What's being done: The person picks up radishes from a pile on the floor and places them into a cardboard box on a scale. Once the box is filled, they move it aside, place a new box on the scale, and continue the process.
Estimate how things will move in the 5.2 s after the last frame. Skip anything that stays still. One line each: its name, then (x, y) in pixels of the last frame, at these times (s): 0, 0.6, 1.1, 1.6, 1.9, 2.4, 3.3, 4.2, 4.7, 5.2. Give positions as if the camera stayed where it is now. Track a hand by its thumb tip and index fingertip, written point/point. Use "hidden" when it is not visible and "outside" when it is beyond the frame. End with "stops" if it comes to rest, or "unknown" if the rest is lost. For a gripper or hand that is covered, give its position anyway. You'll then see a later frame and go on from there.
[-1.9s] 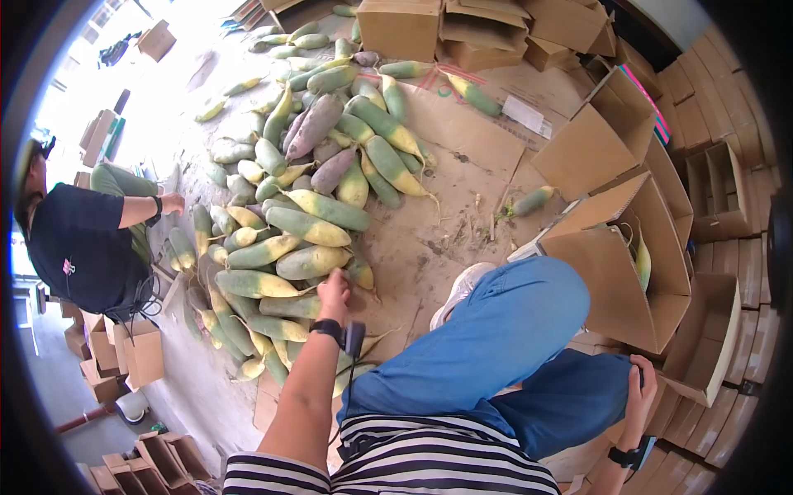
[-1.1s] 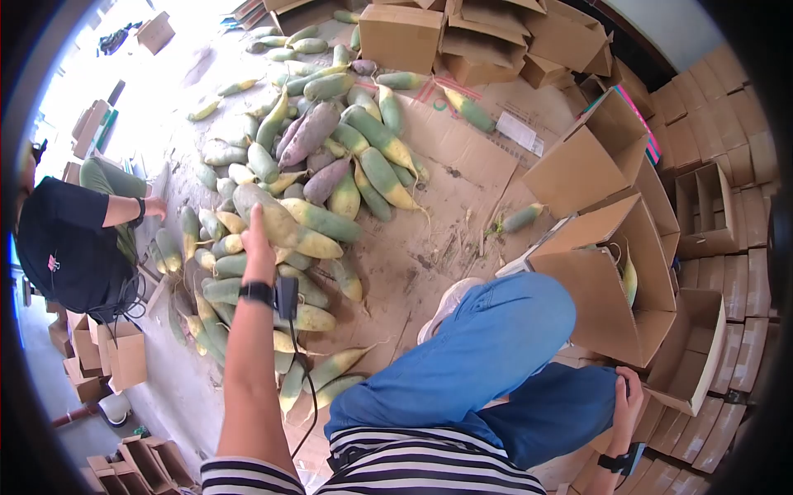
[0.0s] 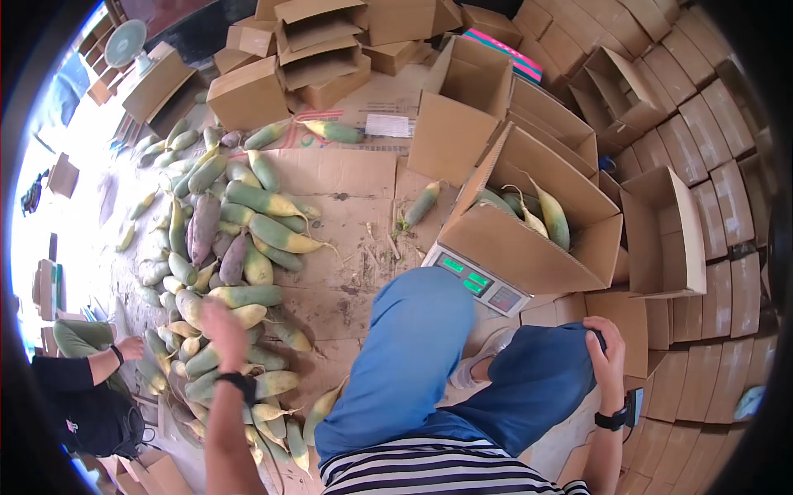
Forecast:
small green radish: (423, 203) (423, 203) (423, 203) (423, 203) (425, 202) (368, 276) (349, 298) hidden hidden hidden
left hand: (232, 321)/(223, 311) (332, 312)/(324, 301) (371, 303)/(358, 294) (412, 226)/(402, 211) (423, 222)/(408, 222) (355, 294)/(359, 302) (334, 337)/(336, 332) (473, 332)/(483, 274) (444, 325)/(448, 266) (521, 188)/(501, 160)
right hand: (591, 334)/(590, 326) (594, 332)/(592, 326) (590, 322)/(587, 318) (592, 325)/(587, 319) (594, 330)/(587, 328) (588, 343)/(583, 336) (580, 339)/(575, 327) (599, 260)/(610, 234) (572, 359)/(579, 335) (623, 337)/(616, 323)

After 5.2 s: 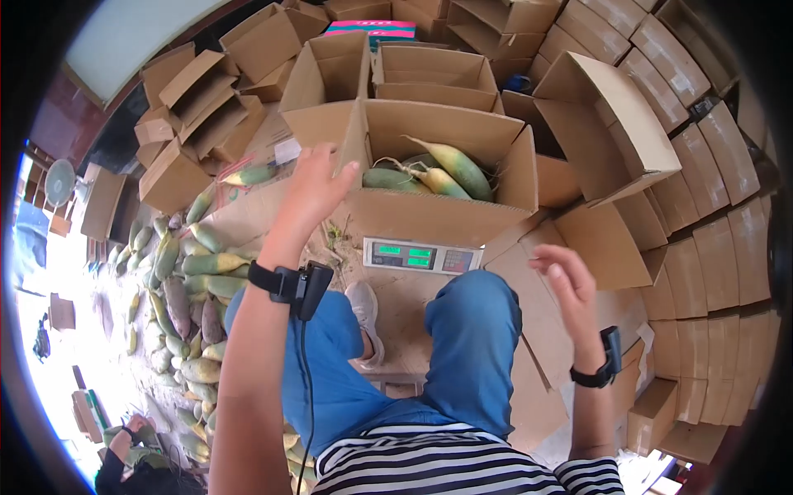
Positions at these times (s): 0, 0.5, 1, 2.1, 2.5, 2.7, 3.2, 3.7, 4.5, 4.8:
open cardboard box: (444, 173) (437, 173) (484, 203) (545, 422) stops
open cardboard box: (605, 126) (605, 126) (605, 126) (605, 126) (605, 126) (608, 130) (614, 182) (443, 174) stops
left hand: (353, 165)/(332, 148) (353, 160)/(343, 156) (395, 162)/(387, 155) (572, 338)/(570, 329) (357, 308)/(343, 282) (344, 308)/(322, 283) (333, 311)/(312, 288) (332, 314)/(310, 290) (316, 313)/(295, 291) (323, 332)/(305, 301)
right hand: (551, 269)/(539, 254) (514, 161)/(527, 172) (577, 231)/(577, 246) (610, 454)/(620, 449) (621, 205)/(642, 208) (622, 174)/(638, 188) (703, 260)/(696, 265) (558, 171)/(558, 191) (484, 163)/(485, 148) (336, 269)/(327, 261)

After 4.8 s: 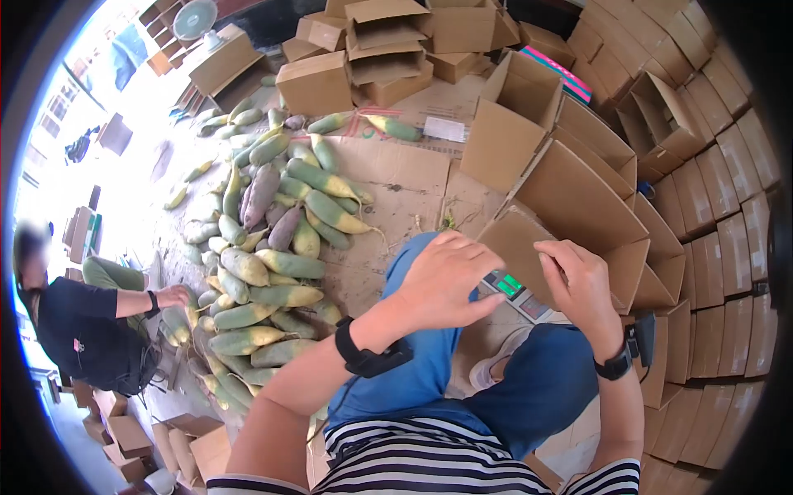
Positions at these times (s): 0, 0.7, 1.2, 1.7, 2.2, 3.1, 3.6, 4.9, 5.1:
green and yellow radish: (285, 296) (285, 296) (321, 299) (608, 211) (584, 239) hidden hidden hidden hidden
green radish with yellow tip: (290, 264) (290, 264) (290, 264) (290, 264) (290, 264) (290, 264) (288, 268) (560, 216) (550, 248)
left hand: (493, 302)/(490, 268) (288, 289)/(292, 300) (299, 287)/(314, 298) (514, 241)/(526, 186) (413, 300)/(409, 283) (307, 275)/(308, 263) (305, 271)/(306, 261) (477, 239)/(466, 207) (383, 292)/(374, 284)
right hand: (546, 258)/(543, 248) (517, 298)/(524, 291) (515, 295)/(525, 290) (540, 243)/(560, 188) (569, 258)/(582, 234) (526, 221)/(524, 202) (508, 254)/(504, 236) (571, 232)/(589, 195) (565, 264)/(571, 239)

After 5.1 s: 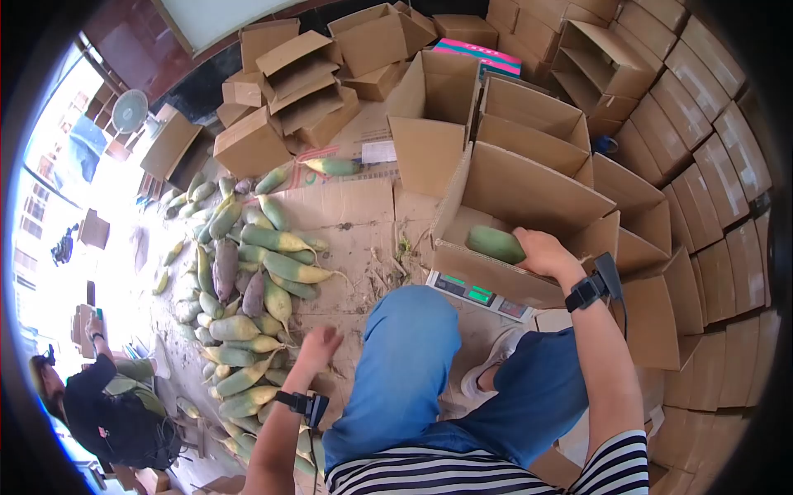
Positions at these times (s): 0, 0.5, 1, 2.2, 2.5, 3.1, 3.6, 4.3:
green radish with yellow tip: (506, 247) (513, 229) (513, 229) (513, 229) (513, 229) hidden hidden hidden
dusty green radish: (309, 357) (309, 357) (307, 355) (449, 234) (548, 181) hidden hidden (510, 232)
tapered radish with long root: (342, 424) (342, 424) (342, 424) (342, 424) (342, 424) (342, 424) (345, 421) (338, 349)
left hand: (341, 338)/(334, 331) (317, 390)/(309, 391) (310, 359)/(307, 366) (404, 269)/(403, 216) (341, 307)/(334, 283) (324, 444)/(318, 436) (348, 436)/(334, 424) (346, 369)/(329, 349)
right hand: (517, 265)/(518, 236) (484, 231)/(481, 218) (441, 256)/(435, 244) (431, 258)/(436, 203) (520, 195)/(540, 169) (496, 224)/(496, 212) (479, 229)/(478, 218) (471, 231)/(472, 223)

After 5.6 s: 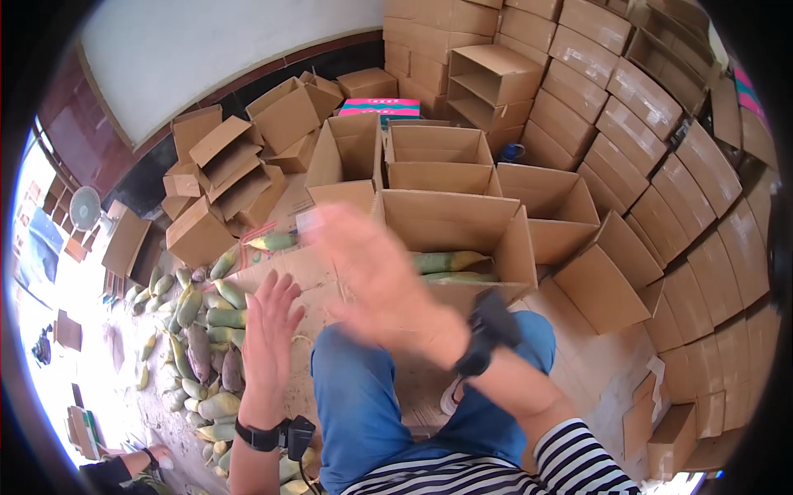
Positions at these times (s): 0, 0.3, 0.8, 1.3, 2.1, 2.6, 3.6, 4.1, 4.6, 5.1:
thick green and yellow radish: (286, 464) (286, 464) (286, 464) (286, 464) (286, 464) (286, 464) (259, 444) (253, 407) (406, 220) (443, 261)
left hand: (245, 297)/(276, 273) (90, 368)/(113, 310) unknown
right hand: (324, 301)/(308, 238) (355, 301)/(356, 275) unknown

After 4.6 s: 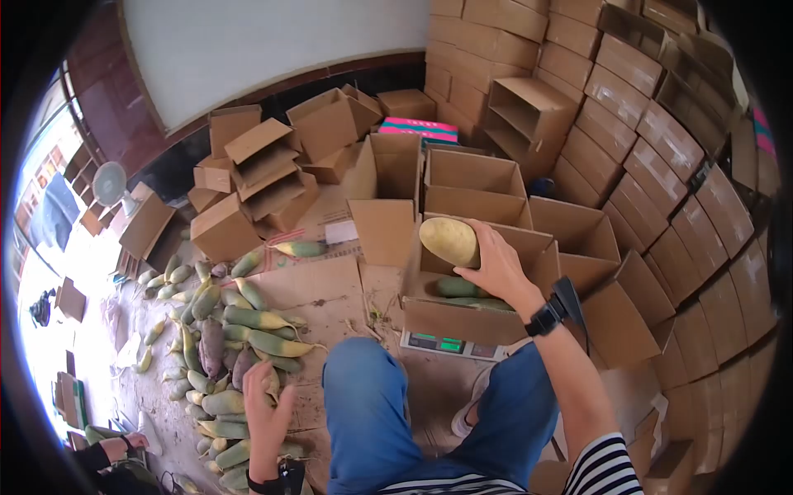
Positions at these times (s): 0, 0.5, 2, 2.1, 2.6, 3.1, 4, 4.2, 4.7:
thick green and yellow radish: (454, 243) (473, 286) stops
left hand: (291, 392)/(270, 367) (311, 428)/(300, 419) (274, 387)/(267, 364) (274, 389)/(267, 367) (282, 393)/(272, 373) (282, 396)/(270, 376) (304, 477)/(298, 474) (297, 476)/(289, 470) (292, 477)/(288, 464)
right hand: (461, 269)/(469, 222) (487, 303)/(480, 271) outside outside outside unknown

